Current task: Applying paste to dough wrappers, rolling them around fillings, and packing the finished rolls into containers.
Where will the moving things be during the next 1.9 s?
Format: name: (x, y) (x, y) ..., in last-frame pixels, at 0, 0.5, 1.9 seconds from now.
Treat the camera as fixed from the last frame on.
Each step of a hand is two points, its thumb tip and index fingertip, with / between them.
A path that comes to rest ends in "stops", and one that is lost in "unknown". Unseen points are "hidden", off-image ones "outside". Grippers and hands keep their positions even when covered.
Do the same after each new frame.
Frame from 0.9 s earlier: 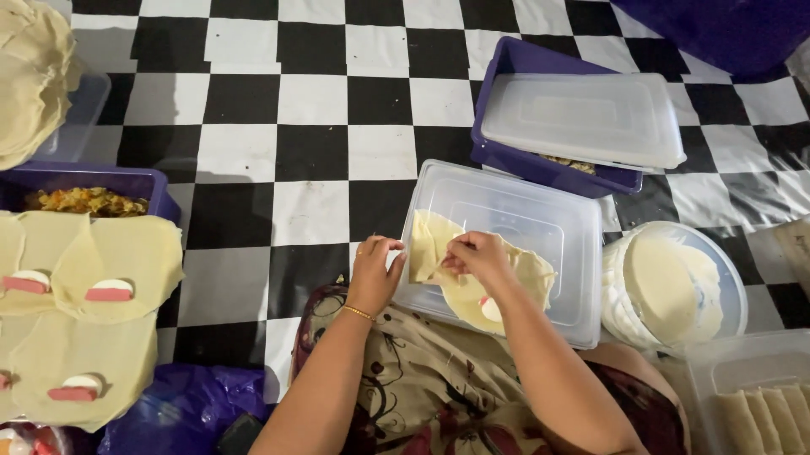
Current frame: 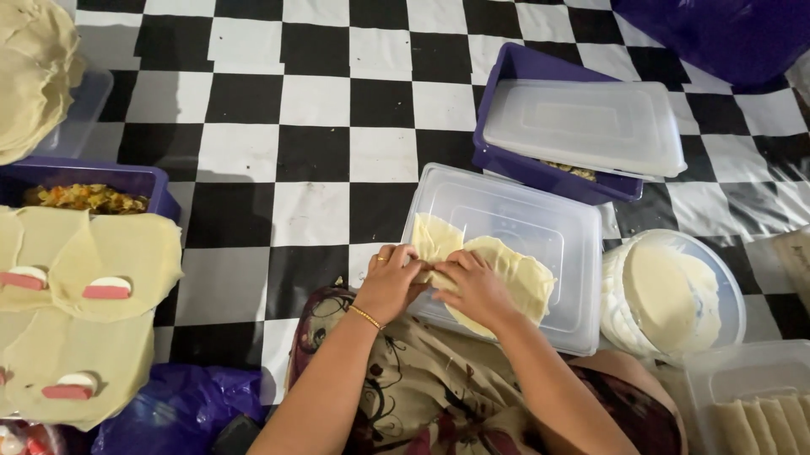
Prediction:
pale yellow dough wrapper with filling: (434, 253) (435, 247) (459, 213)
left hand: (426, 288)/(423, 270) (429, 254)/(421, 242) (446, 228)/(450, 205)
right hand: (438, 295)/(438, 269) (452, 264)/(453, 256) (466, 226)/(463, 204)

